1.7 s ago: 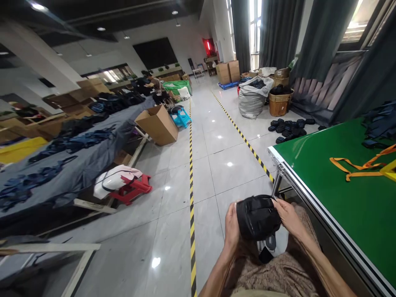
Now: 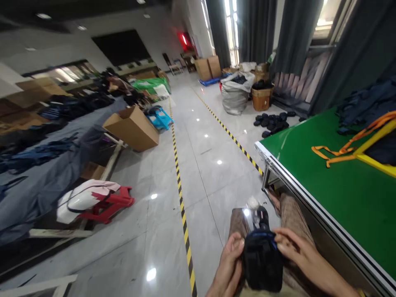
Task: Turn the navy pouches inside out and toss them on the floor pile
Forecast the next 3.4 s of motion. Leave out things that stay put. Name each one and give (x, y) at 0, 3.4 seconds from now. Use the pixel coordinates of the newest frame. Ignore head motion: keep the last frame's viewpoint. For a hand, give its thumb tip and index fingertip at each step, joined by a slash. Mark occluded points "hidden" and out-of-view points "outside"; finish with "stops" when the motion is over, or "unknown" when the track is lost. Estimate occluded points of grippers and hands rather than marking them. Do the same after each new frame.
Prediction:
left hand: (244, 237)/(240, 236) (293, 243)/(282, 238)
right hand: (278, 240)/(271, 232) outside

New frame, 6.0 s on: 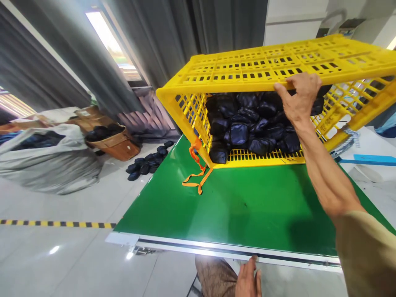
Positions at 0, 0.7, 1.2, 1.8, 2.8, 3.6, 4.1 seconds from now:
yellow plastic crate: (263, 103) (266, 99) (256, 94) (261, 91) (260, 99) (272, 102) (266, 114)
heap of navy pouches: (257, 125) (262, 129) (255, 132) (260, 146) (259, 168) (266, 173) (266, 173)
left hand: (254, 270)/(256, 256) (261, 227)/(251, 207) (251, 222)/(238, 205) (251, 225)/(241, 208) (229, 216)/(205, 205) (234, 215)/(223, 207) (219, 221)/(210, 219)
right hand: (274, 85)/(282, 85) (278, 84)/(288, 82) (287, 86)/(291, 89) (309, 99)/(302, 111) (312, 183)/(320, 168) (279, 67)/(290, 81) (279, 168)/(280, 152)

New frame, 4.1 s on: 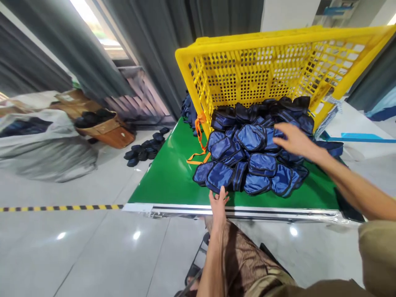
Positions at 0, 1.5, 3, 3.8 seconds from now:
navy and black pouch: hidden (233, 261) outside (214, 282)
right hand: (274, 139)/(276, 126) (238, 293)/(230, 255) outside (221, 276)/(227, 287)

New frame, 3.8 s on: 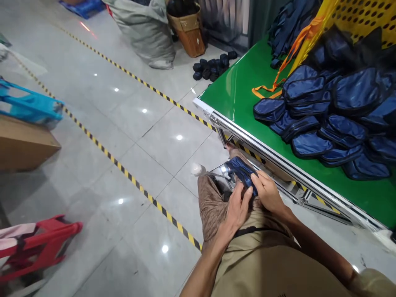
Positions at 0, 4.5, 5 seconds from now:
navy and black pouch: (243, 175) (200, 169) (207, 169)
left hand: (251, 188)/(251, 192) (198, 169)/(200, 174) (201, 177)/(208, 182)
right hand: (253, 174)/(251, 184) (210, 164)/(214, 170) (210, 168)/(212, 169)

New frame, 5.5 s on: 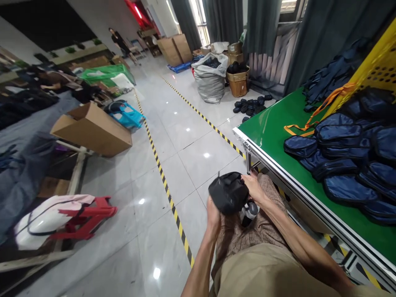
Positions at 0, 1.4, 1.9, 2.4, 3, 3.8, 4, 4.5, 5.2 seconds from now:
navy and black pouch: (228, 193) (254, 225) (255, 222) (256, 227) (261, 214) (272, 223) (272, 222) hidden hidden
navy and black pouch: (301, 147) (301, 147) (301, 147) (301, 147) (301, 147) (301, 147) (301, 147) (294, 143) (280, 148)
left hand: (218, 186)/(221, 189) (240, 219)/(241, 228) (248, 211)/(250, 217) (249, 219)/(245, 224) (256, 200)/(253, 201) (257, 222)/(262, 213) (255, 210)/(259, 213) (247, 213)/(248, 211) (262, 208)/(264, 215)
right hand: (238, 176)/(242, 183) (266, 224)/(262, 223) unknown

